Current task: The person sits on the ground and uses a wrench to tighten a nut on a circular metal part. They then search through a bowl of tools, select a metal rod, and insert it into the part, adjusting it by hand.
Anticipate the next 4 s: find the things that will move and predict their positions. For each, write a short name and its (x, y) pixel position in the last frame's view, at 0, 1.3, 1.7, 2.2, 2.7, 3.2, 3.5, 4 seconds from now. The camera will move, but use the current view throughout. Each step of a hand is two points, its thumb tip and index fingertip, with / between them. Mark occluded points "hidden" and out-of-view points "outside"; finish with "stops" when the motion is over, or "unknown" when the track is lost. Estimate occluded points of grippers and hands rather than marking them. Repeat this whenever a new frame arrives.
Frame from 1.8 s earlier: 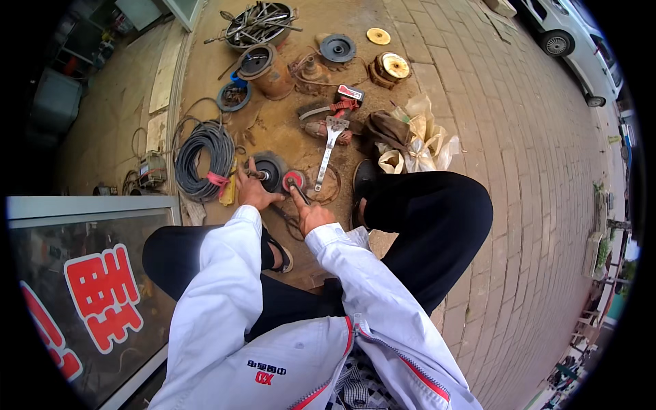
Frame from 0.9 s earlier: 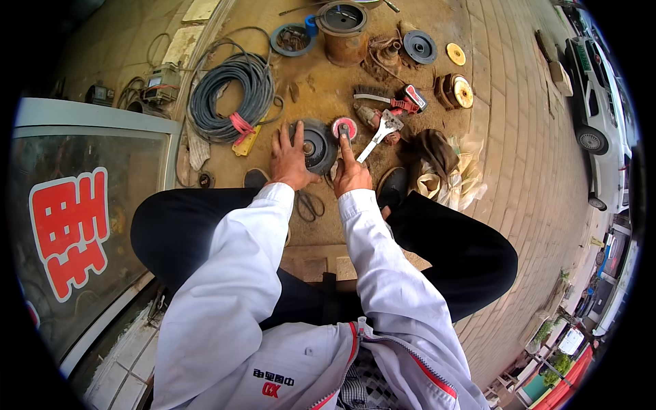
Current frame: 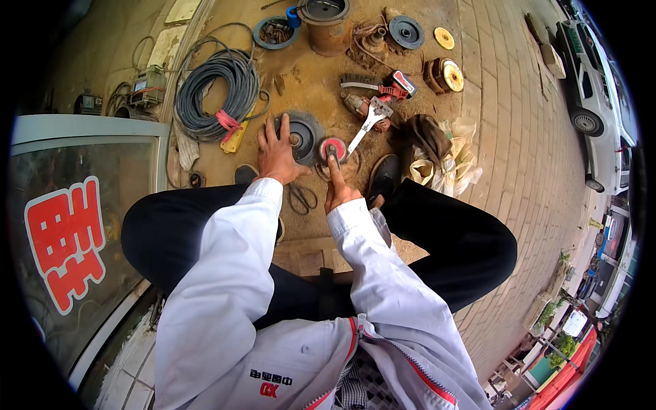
red wire brush wheel with metal handle: (332, 152) (333, 148) (332, 146) (330, 120) (325, 113) (332, 130) (322, 145) (322, 151)
rotor with gray circular plate and shaft: (297, 138) (299, 137) (299, 138) (296, 138) (295, 137) (292, 134) (283, 129) (283, 131)
left hand: (305, 172)/(283, 115) (310, 169)/(283, 114) (309, 170)/(282, 116) (311, 171)/(280, 116) (318, 157)/(273, 124) (301, 163)/(278, 110) (289, 156)/(268, 106) (285, 159)/(268, 107)
right hand: (331, 185)/(333, 157) (333, 185)/(332, 153) (333, 181)/(333, 151) (333, 160)/(334, 128) (327, 151)/(323, 116) (313, 171)/(325, 133) (298, 173)/(308, 137) (297, 173)/(306, 140)

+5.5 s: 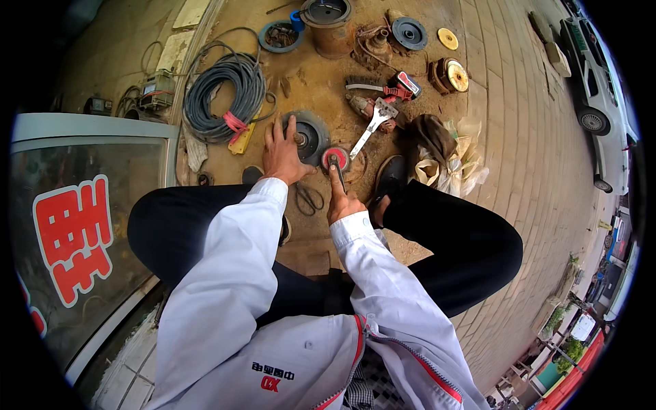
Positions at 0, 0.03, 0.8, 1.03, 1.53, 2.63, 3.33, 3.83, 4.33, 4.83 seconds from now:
red wire brush wheel with metal handle: (335, 161) (337, 156) (359, 126) (335, 189) (311, 222) stops
dirty brown rag: (432, 136) (432, 136) (432, 136) (432, 136) (430, 133) (290, 119) (326, 151) (319, 125) (314, 166) (341, 178)
left hand: (311, 170)/(290, 116) (313, 169)/(291, 116) (319, 167)/(287, 119) (308, 170)/(290, 115) (309, 176)/(291, 118) (315, 176)/(277, 128) (308, 171)/(285, 112) (309, 176)/(281, 122) (305, 165)/(284, 118) (304, 169)/(270, 137)
right hand: (339, 190)/(333, 155) (340, 194)/(334, 160) (351, 159)/(359, 132) (339, 211)/(347, 184) (434, 139)/(457, 125) (298, 122)/(285, 111) (328, 159)/(332, 149) (328, 126)/(319, 115) (313, 174)/(317, 163) (339, 167)/(346, 163)

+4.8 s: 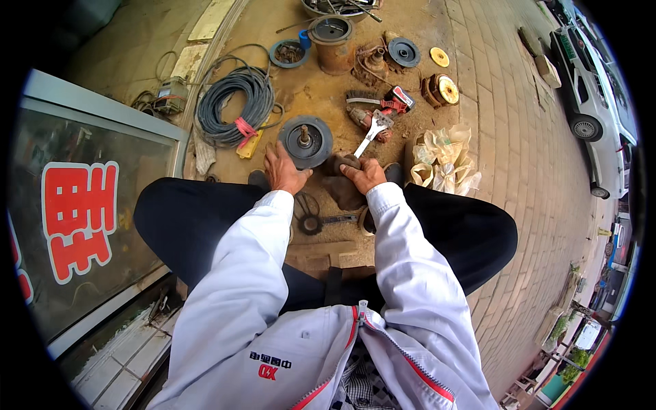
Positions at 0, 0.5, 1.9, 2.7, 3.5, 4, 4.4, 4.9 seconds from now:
dirty brown rag: (342, 179) (339, 191) (331, 197) (334, 151) (328, 166) (322, 178) (329, 177) (311, 189)
left hand: (308, 172)/(278, 141) (323, 195)/(327, 180) (330, 176)/(330, 173) (299, 141)/(279, 116) (300, 174)/(296, 118) (303, 175)/(296, 122) (313, 176)/(287, 125) (304, 174)/(296, 121)
right hand: (341, 167)/(347, 166) (332, 185)/(339, 174) (332, 191)/(339, 180) (330, 119)/(329, 113) (324, 138)/(310, 120) (323, 167)/(328, 149) (342, 144)/(327, 132) (317, 183)/(319, 161)

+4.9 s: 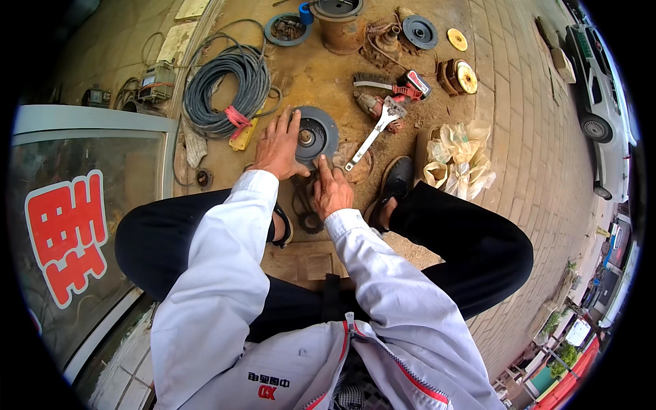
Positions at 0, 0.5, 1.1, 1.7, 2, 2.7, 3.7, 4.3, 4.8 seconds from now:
dirty brown rag: (312, 187) (327, 177) (323, 178) (334, 200) (337, 175) (328, 168) (325, 172) (324, 182) (323, 173)
right hand: (318, 181)/(321, 156) (341, 152)/(331, 135) (337, 168)/(329, 150) (339, 204)/(355, 191) (355, 147)/(361, 144) (331, 129)/(329, 119) (341, 149)/(337, 124) (337, 162)/(343, 135) (313, 190)/(316, 161)

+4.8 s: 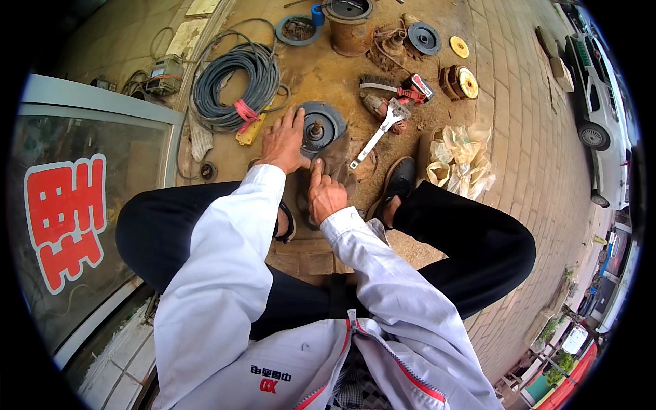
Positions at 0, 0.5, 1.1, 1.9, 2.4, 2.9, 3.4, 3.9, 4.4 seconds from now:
dirty brown rag: (330, 169) (329, 171) (333, 188) (341, 190) (334, 183) (363, 181) (357, 185) (355, 185) (365, 182)
left hand: (308, 162)/(300, 108) (305, 163)/(297, 109) (285, 129)/(282, 83) (214, 64)/(194, 16) (225, 69)/(192, 55) (214, 83)/(203, 22) (212, 92)/(212, 33) (218, 107)/(229, 38) (233, 115)/(237, 48)
right hand: (319, 186)/(323, 158) (346, 150)/(348, 121) (335, 201)/(340, 195) (344, 151)/(355, 137) (327, 133)/(333, 124) (391, 162)/(399, 158) (363, 167)/(373, 165) (363, 167)/(371, 169) (372, 125)/(374, 124)

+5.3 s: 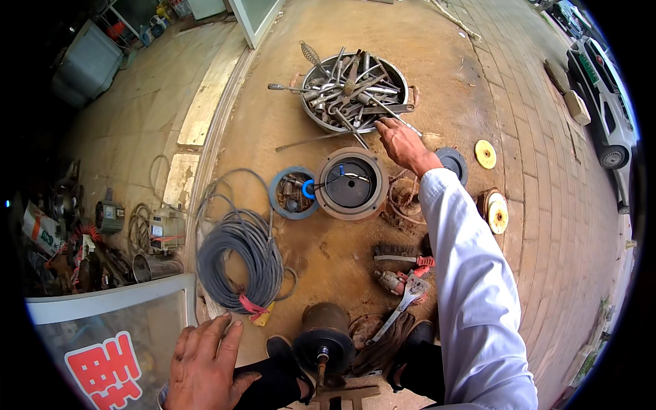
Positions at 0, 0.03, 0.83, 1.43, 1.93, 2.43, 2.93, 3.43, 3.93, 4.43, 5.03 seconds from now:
long metal socket wrench: (392, 113) (392, 113) (385, 108) (385, 105) (380, 108) (372, 91) (358, 82) (369, 94) (379, 113) stops
left hand: (246, 375)/(237, 322) (246, 373)/(238, 321) (253, 377)/(251, 324) (259, 376)/(258, 323) (259, 388)/(254, 335) (258, 394)/(249, 342) (261, 399)/(251, 349) (259, 394)/(250, 342) (257, 394)/(253, 341) (251, 387)/(244, 332) (258, 395)/(252, 342)
right hand: (386, 133)/(378, 122) (385, 133)/(378, 123) (387, 128)/(376, 126) (391, 126)/(385, 114) (386, 114)/(391, 120) (383, 93)/(385, 104) (368, 75)/(374, 87) (384, 97)/(389, 102) (400, 129)/(398, 122) (410, 107)/(407, 94) (409, 120)/(408, 117)

